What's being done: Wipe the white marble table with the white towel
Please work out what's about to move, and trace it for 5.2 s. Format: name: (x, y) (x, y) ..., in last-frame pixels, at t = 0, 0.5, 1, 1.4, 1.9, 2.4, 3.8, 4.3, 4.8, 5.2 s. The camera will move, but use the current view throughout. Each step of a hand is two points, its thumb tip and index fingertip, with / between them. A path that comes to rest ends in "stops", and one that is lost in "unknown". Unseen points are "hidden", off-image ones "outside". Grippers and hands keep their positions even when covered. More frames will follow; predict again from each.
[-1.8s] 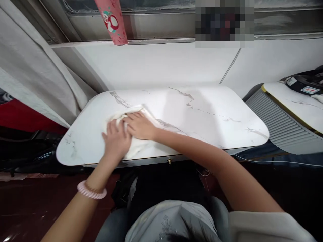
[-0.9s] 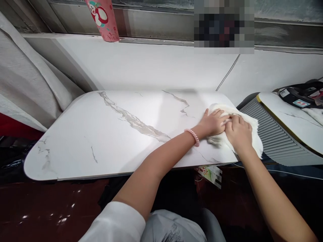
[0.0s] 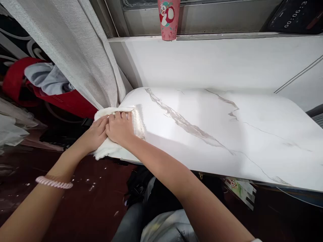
white towel: (118, 132) (189, 109) (295, 129) (258, 111) (146, 102) (152, 97) (234, 101) (147, 102) (152, 106) (211, 104)
left hand: (110, 129)/(116, 119) (186, 106)/(187, 100) (297, 125)/(294, 116) (256, 106)/(255, 100) (143, 98)/(145, 94) unknown
right hand: (108, 122)/(110, 120) (190, 105)/(186, 101) (303, 126)/(288, 117) (260, 106)/(252, 100) (144, 97)/(146, 93) (151, 93)/(149, 89) (236, 95)/(234, 91) (143, 97)/(145, 94) (151, 102)/(147, 98) (215, 100)/(209, 96)

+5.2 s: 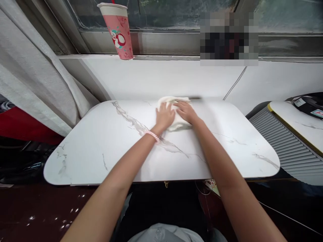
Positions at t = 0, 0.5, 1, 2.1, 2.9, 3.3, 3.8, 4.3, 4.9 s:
white towel: (174, 113) (237, 126) (186, 119) (137, 129) (230, 152) (125, 154) (71, 162) (203, 153) (249, 145)
left hand: (172, 110)/(171, 104) (236, 124)/(234, 117) (182, 115)/(184, 110) (133, 127)/(130, 122) (228, 149)/(230, 141) (115, 152)/(122, 139) (62, 162)/(72, 145) (202, 149)/(201, 135) (240, 136)/(245, 130)
right hand: (177, 109)/(172, 105) (242, 121)/(234, 115) (184, 115)/(181, 112) (135, 127)/(133, 118) (233, 150)/(229, 139) (118, 153)/(124, 140) (62, 162)/(70, 148) (203, 153)/(198, 136) (246, 140)/(245, 130)

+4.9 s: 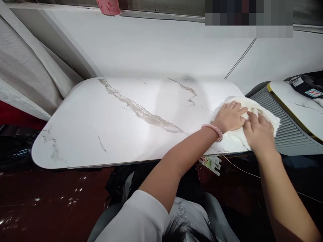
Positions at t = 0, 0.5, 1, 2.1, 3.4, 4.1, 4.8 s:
white towel: (246, 124) (143, 107) (77, 116) (232, 98) (109, 90) (122, 87) (216, 88)
left hand: (240, 115)/(244, 109) (135, 103)/(140, 94) (68, 111)/(76, 103) (230, 94)/(230, 88) (100, 86)/(105, 81) (118, 82)/(120, 76) (215, 82)/(212, 76)
right hand: (245, 118)/(244, 109) (139, 104)/(143, 96) (69, 114)/(73, 106) (235, 95)/(229, 88) (106, 86)/(108, 81) (119, 83)/(118, 78) (219, 82)/(214, 79)

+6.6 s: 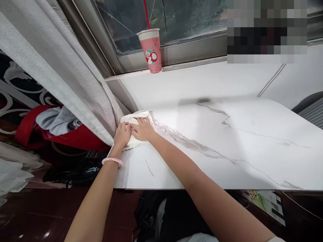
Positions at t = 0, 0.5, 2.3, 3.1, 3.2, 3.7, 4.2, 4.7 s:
white towel: (135, 129) (171, 120) (133, 143) (288, 129) (302, 133) (276, 141) (143, 148) (173, 151)
right hand: (131, 130)/(131, 125) (172, 119)/(168, 114) (134, 140)/(128, 134) (291, 130)/(278, 119) (310, 136)/(296, 123) (264, 140)/(264, 130) (136, 149)/(140, 137) (175, 154)/(168, 144)

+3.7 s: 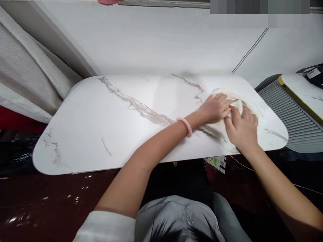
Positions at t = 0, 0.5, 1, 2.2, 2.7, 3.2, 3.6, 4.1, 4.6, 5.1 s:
white towel: (234, 116) (96, 126) (137, 128) (159, 142) (54, 158) (111, 152) (223, 134) (257, 116) (142, 129) (79, 127)
left hand: (229, 108)/(231, 102) (86, 116)/(97, 106) (134, 125)/(128, 114) (153, 139)/(155, 123) (33, 163)/(39, 142) (111, 147)/(111, 128) (222, 127)/(216, 113) (250, 111)/(250, 105) (133, 121)/(136, 110) (71, 122)/(80, 114)
right hand: (226, 115)/(228, 106) (83, 127)/(92, 111) (138, 131)/(131, 120) (152, 148)/(155, 128) (26, 173)/(34, 148) (105, 159)/(102, 138) (221, 138)/(218, 119) (248, 116)/(250, 108) (134, 131)/(136, 114) (69, 126)/(73, 114)

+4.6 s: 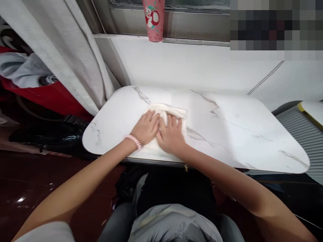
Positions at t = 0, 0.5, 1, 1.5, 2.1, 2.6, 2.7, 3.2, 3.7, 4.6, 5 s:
white towel: (163, 130) (116, 121) (196, 110) (266, 126) (228, 106) (164, 105) (146, 108) (126, 103) (141, 96) (228, 101) (248, 104)
left hand: (158, 123)/(160, 115) (113, 116)/(118, 111) (194, 106)/(191, 99) (268, 120)/(261, 113) (226, 101)/(224, 96) (160, 101)/(162, 95) (141, 102)/(143, 97) (121, 98)/(124, 93) (137, 90)/(139, 87) (229, 96)/(227, 91) (250, 100)/(245, 94)
right hand: (157, 131)/(160, 118) (112, 119)/(115, 111) (196, 111)/(193, 103) (270, 127)/(263, 119) (227, 106)/(226, 100) (161, 106)/(164, 98) (142, 108)/(145, 100) (123, 102)/(125, 97) (139, 94)/(139, 89) (232, 98)/(228, 93) (253, 102)/(248, 97)

